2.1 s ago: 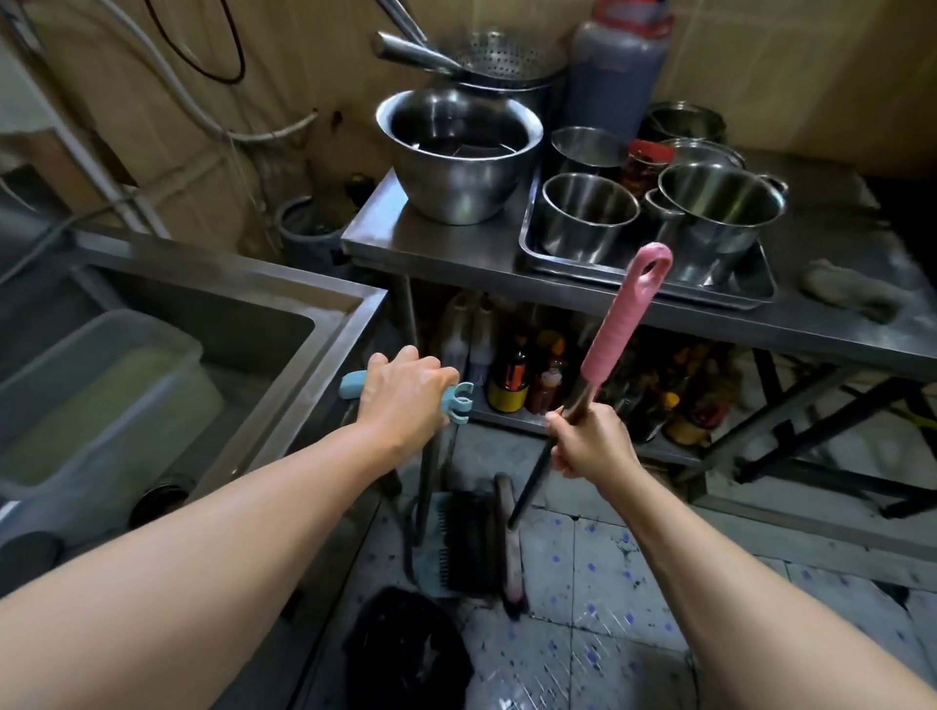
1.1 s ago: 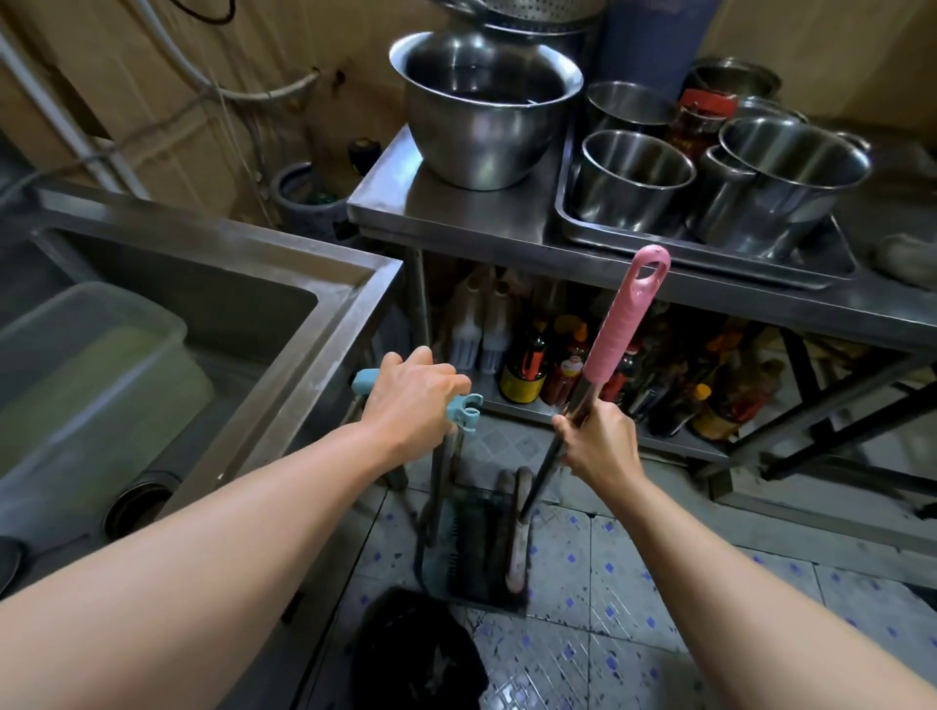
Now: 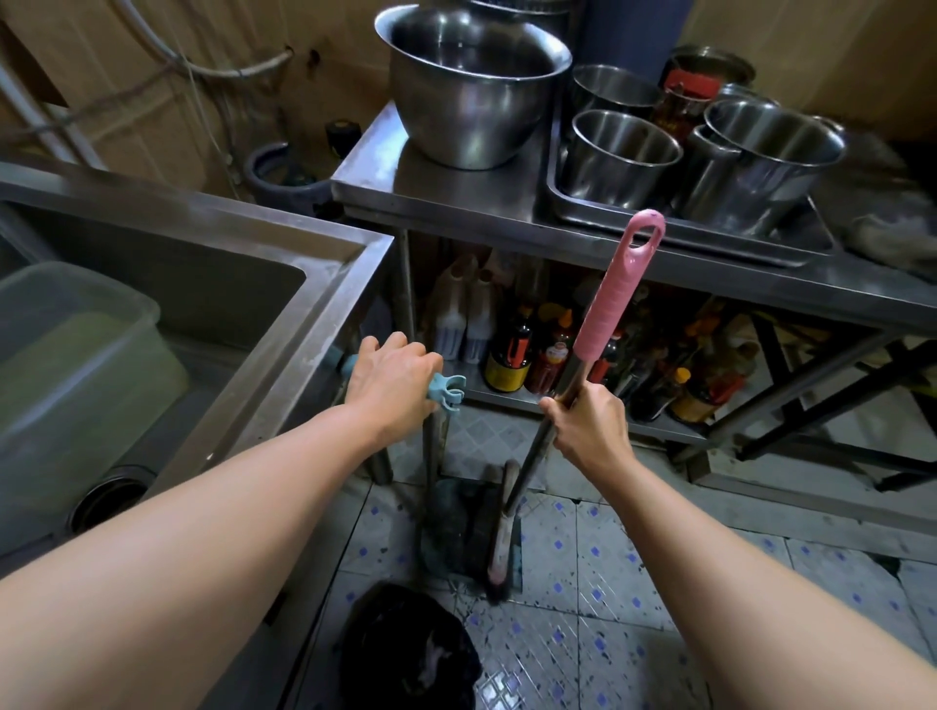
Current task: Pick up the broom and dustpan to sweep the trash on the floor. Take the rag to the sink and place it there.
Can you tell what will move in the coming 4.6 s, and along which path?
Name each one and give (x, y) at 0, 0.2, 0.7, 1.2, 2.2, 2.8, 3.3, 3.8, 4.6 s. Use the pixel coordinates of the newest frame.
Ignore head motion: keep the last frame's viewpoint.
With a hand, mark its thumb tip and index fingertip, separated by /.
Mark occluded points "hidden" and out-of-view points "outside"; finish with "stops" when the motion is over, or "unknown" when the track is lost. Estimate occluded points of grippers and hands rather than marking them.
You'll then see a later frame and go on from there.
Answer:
pink-handled broom: (567, 386) (569, 382) (553, 364) (481, 369) (459, 363) stops
blue long-handled dustpan: (432, 468) (431, 471) (430, 490) (425, 494) (448, 487) (436, 461) stops
left hand: (447, 393)/(441, 368) (438, 388)/(442, 359) (422, 413)/(419, 359) (454, 430)/(415, 390) (472, 376)/(424, 377) (463, 446)/(384, 402) (445, 576)/(368, 493) (675, 652)/(550, 525) outside
right hand: (544, 394)/(554, 410) (546, 390)/(557, 401) (533, 363)/(546, 371) (460, 326)/(478, 331) (434, 320)/(458, 316) (479, 418)/(513, 325) (504, 619)/(552, 460) outside/(836, 508) outside

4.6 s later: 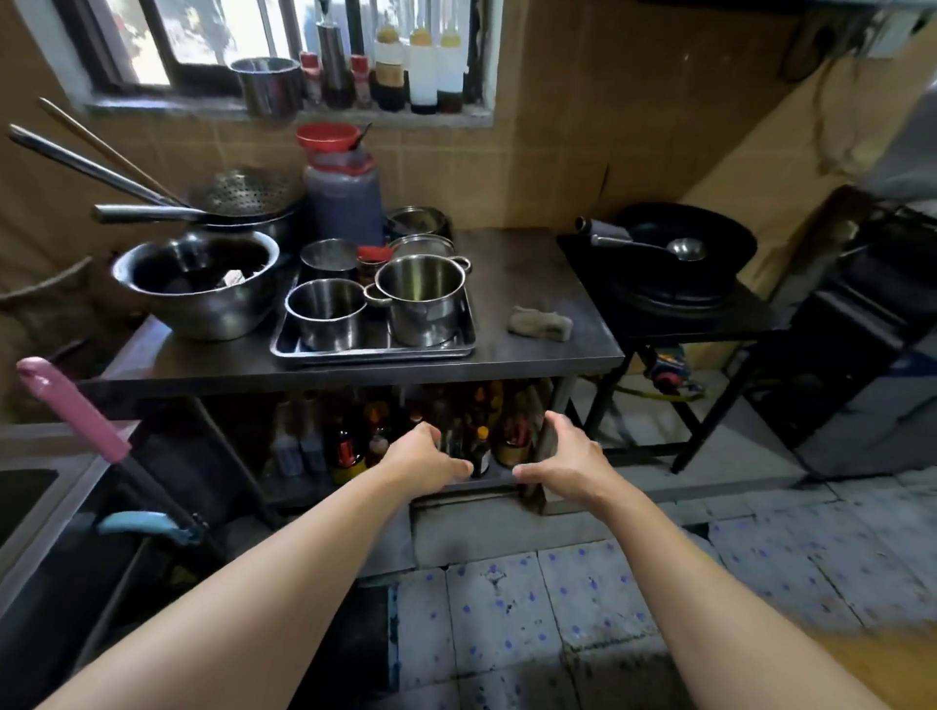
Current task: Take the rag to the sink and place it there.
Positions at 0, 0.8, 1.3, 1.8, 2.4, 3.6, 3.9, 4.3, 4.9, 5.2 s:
gray folded rag: (539, 324) (539, 324) (536, 321) (533, 326) (483, 296) (275, 358) (135, 411) outside hidden hidden
left hand: (475, 463)/(438, 433) (503, 321)/(495, 317) (515, 310)/(510, 303) (511, 314)/(511, 319) (461, 288)/(464, 275) (238, 332)/(229, 327) (64, 383)/(34, 376) outside unknown
right hand: (511, 467)/(548, 407) (537, 328)/(566, 311) (550, 314)/(580, 314) (544, 323)/(557, 318) (498, 310)/(503, 266) (313, 365)/(307, 359) (182, 417)/(206, 405) outside unknown

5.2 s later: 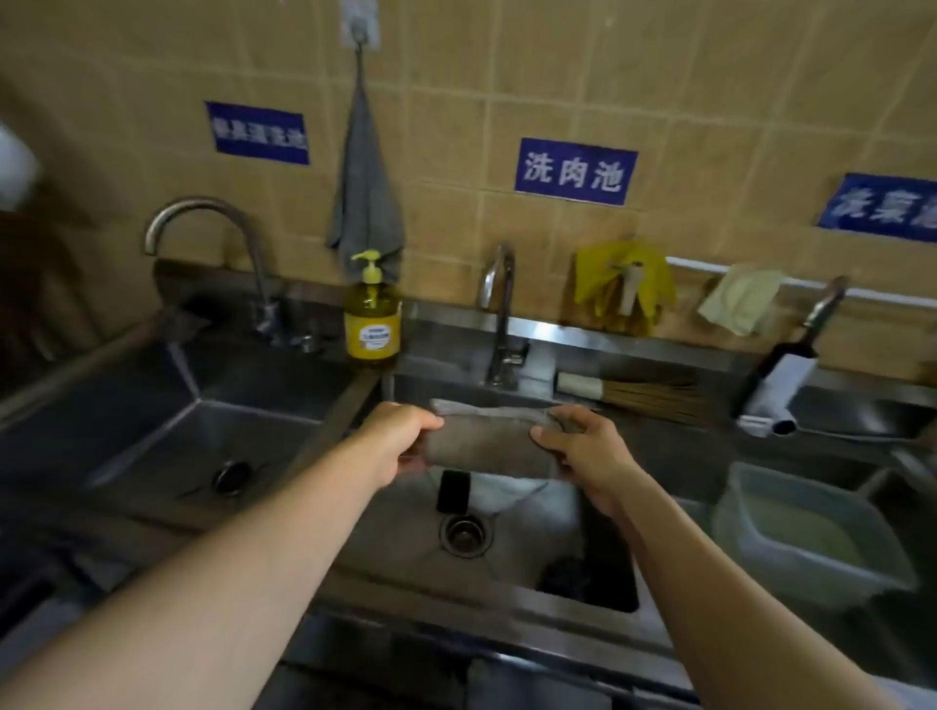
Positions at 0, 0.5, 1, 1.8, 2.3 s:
gray folded rag: (490, 441) (273, 433) (66, 403) (35, 368) (50, 366)
left hand: (443, 422)/(439, 420) (215, 423)/(210, 423) (3, 393)/(14, 387) outside (23, 350)/(30, 352)
right hand: (527, 431)/(537, 416) (308, 410)/(319, 401) (107, 382)/(116, 377) (69, 361)/(78, 351) (75, 366)/(79, 358)

